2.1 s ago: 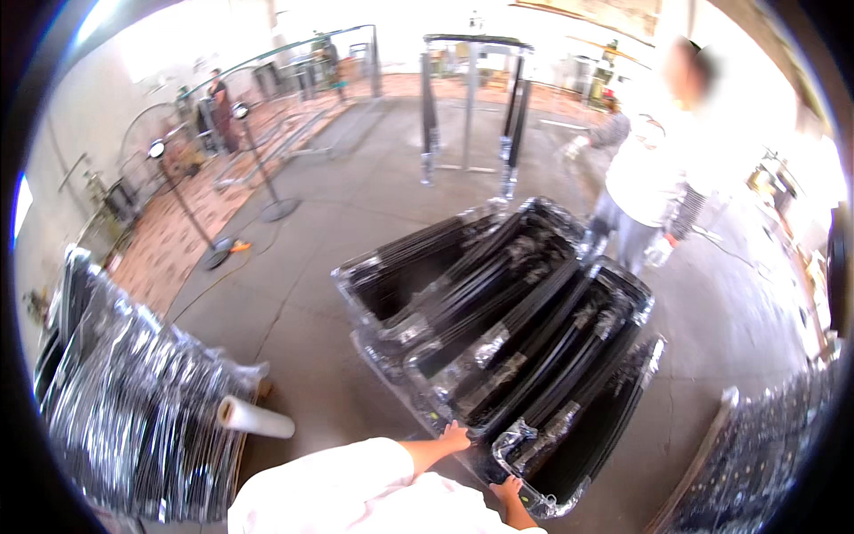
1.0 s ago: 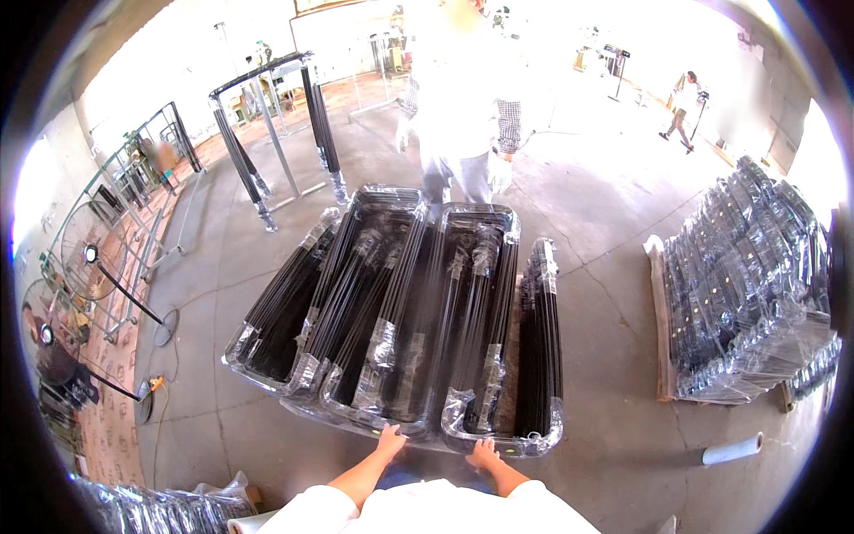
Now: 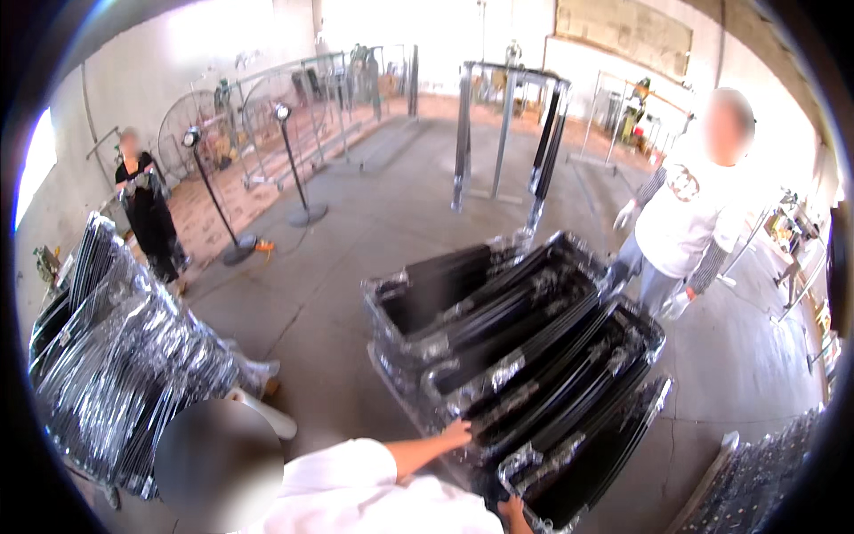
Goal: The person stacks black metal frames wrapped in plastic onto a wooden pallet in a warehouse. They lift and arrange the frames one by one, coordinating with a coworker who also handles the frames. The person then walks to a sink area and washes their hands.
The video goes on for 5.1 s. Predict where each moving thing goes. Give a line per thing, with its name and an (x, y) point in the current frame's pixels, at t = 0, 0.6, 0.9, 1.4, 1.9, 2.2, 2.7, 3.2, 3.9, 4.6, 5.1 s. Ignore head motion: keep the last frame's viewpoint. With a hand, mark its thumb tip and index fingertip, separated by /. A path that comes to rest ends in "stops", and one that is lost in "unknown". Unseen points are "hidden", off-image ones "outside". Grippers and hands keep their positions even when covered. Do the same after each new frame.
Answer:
left hand: (470, 436)/(476, 428) (471, 449)/(476, 438) (474, 450)/(479, 439) (478, 452)/(482, 442) (477, 458)/(481, 447) (480, 458)/(485, 447) (481, 456)/(485, 446) (479, 455)/(482, 445) (477, 453)/(481, 443) (391, 254)/(390, 249) (379, 195)/(366, 199)
right hand: (497, 503)/(512, 495) (485, 517)/(493, 516) (484, 521)/(486, 524) (485, 510)/(486, 507) (479, 512)/(480, 510) (479, 513)/(477, 513) (479, 513)/(478, 514) (477, 515)/(476, 513) (481, 505)/(480, 503) (428, 264)/(431, 264) (431, 200)/(436, 196)

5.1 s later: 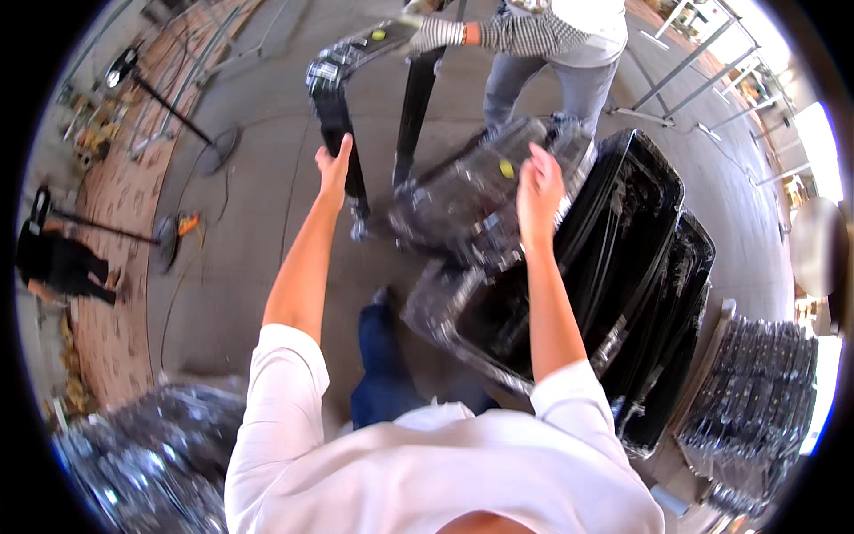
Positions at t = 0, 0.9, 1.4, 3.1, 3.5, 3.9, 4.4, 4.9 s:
plastic-wrapped bundle of black U-shaped frames: (350, 87) (349, 109) (373, 55) (753, 278) (667, 334) (636, 349) (598, 350) (589, 352)
plastic-wrapped bundle of black U-shaped frames: (460, 187) (441, 192) (501, 172) stops
left hand: (350, 137)/(317, 145) (426, 234)/(438, 243) (397, 173)/(373, 157) (739, 222)/(763, 214) (684, 317)/(680, 290) (679, 325)/(669, 349) (636, 288)/(623, 310) (585, 351)/(585, 318)
right hand: (522, 163)/(526, 147) (304, 80)/(319, 65) (302, 6)/(314, 3) (785, 288)/(788, 285) (687, 355)/(684, 361) (636, 395)/(637, 395) (588, 461)/(586, 455) (585, 441)/(584, 429)

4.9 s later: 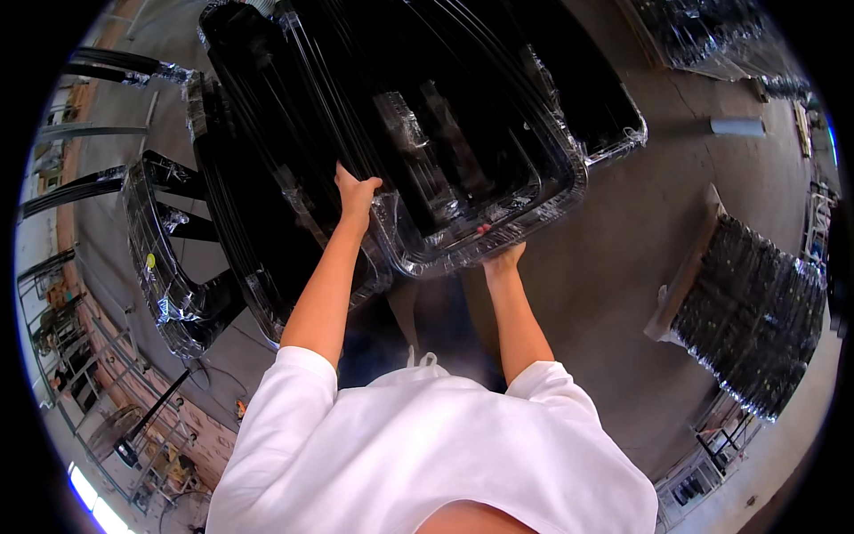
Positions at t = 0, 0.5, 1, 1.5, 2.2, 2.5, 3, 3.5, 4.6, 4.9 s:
plastic-wrapped bundle of black U-shaped frames: (427, 140) (437, 111) (433, 94) (441, 100) (422, 88) stops
plastic-wrapped bundle of black U-shaped frames: (163, 256) (163, 256) (163, 256) (163, 256) (163, 256) (163, 256) (170, 325) (160, 367) hidden hidden
left hand: (376, 180)/(343, 160) (458, 263)/(444, 227) (449, 259)/(443, 225) (419, 260)/(423, 218) (353, 296)/(335, 276) (218, 381)/(201, 382) (176, 355)/(190, 352) (160, 396)/(174, 390) unknown
right hand: (520, 221)/(502, 214) (504, 217)/(480, 229) (455, 222)/(483, 237) (445, 226)/(458, 203) (474, 265)/(466, 255) (248, 311)/(246, 310) (176, 356)/(185, 344) (160, 406)/(163, 397) unknown

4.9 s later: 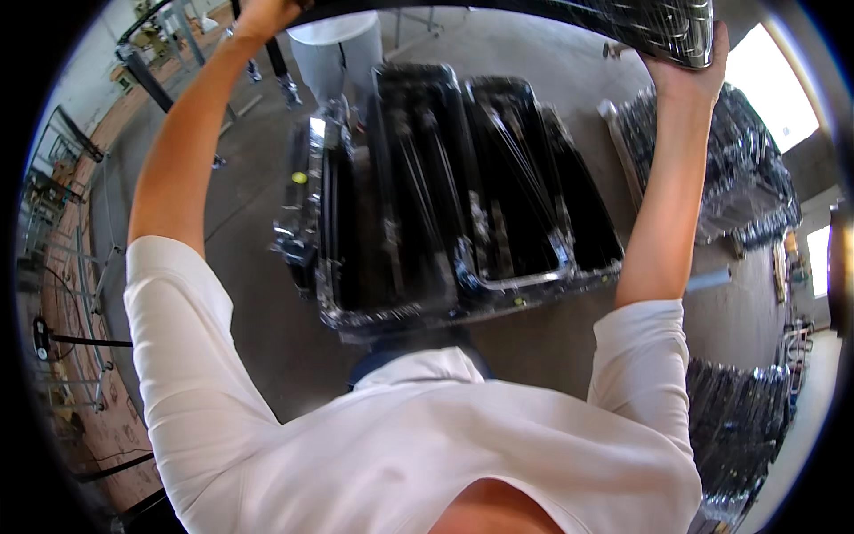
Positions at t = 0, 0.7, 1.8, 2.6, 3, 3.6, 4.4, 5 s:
plastic-wrapped bundle of black U-shaped frames: (534, 11) (609, 195) (595, 207) (583, 224) (579, 230) (578, 202) (576, 205) (576, 191)
left hand: (304, 0)/outside (578, 187)/(589, 189) (582, 259)/(569, 247) (556, 294)/(558, 292) (552, 280)/(556, 276) (560, 270)/(552, 266) (570, 262)/(561, 240) (586, 258)/(584, 248)
right hand: (717, 27)/outside (673, 232)/(652, 199) (632, 273)/(616, 272) (640, 257)/(616, 265) (635, 254)/(614, 263) (626, 252)/(631, 260) (611, 256)/(625, 239) (601, 262)/(596, 251)

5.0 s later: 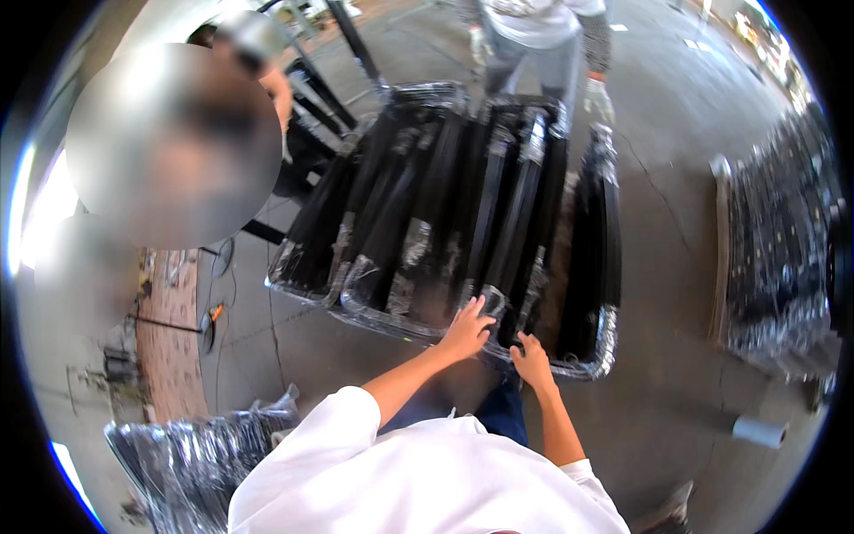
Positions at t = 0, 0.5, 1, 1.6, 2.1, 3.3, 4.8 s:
plastic-wrapped bundle of black U-shaped frames: (269, 192) (269, 192) (269, 192) (269, 192) (294, 233) (423, 189) (411, 233)
left hand: (484, 333)/(490, 320) (335, 356)/(335, 349) (297, 306)/(295, 298) (177, 280)/(158, 276) (223, 291)/(232, 292) (317, 211)/(329, 218) (341, 269)/(338, 265)
right hand: (513, 349)/(521, 333) (315, 333)/(323, 320) (254, 301)/(257, 294) (244, 251)/(256, 248) (267, 251)/(280, 250) (413, 218)/(417, 225) (404, 282)/(434, 294)

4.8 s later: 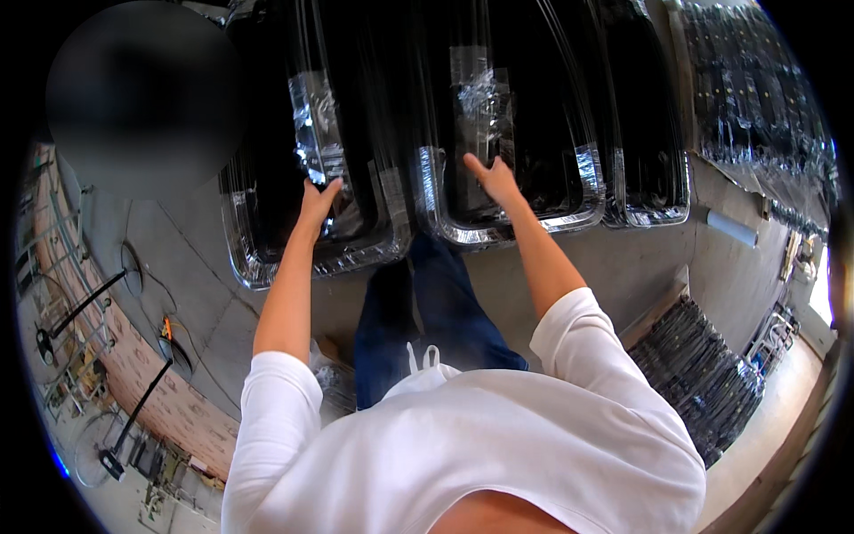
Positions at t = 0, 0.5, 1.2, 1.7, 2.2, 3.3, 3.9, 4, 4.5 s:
plastic-wrapped bundle of black U-shaped frames: (398, 80) (384, 7) (391, 10) stops
plastic-wrapped bundle of black U-shaped frames: hidden hidden (58, 155) (58, 155) (58, 155) (136, 99) (663, 214) (657, 206) (639, 142)
left hand: (341, 179)/(320, 172) (355, 187)/(310, 181) (346, 196)/(351, 160) (126, 257)/(115, 278) (75, 244)/(78, 258) (135, 391)/(126, 301) (548, 381)/(589, 294) (543, 355)/(595, 293) (583, 298)/(586, 277)
right hand: (466, 159)/(496, 159) (457, 175)/(499, 156) outside unknown

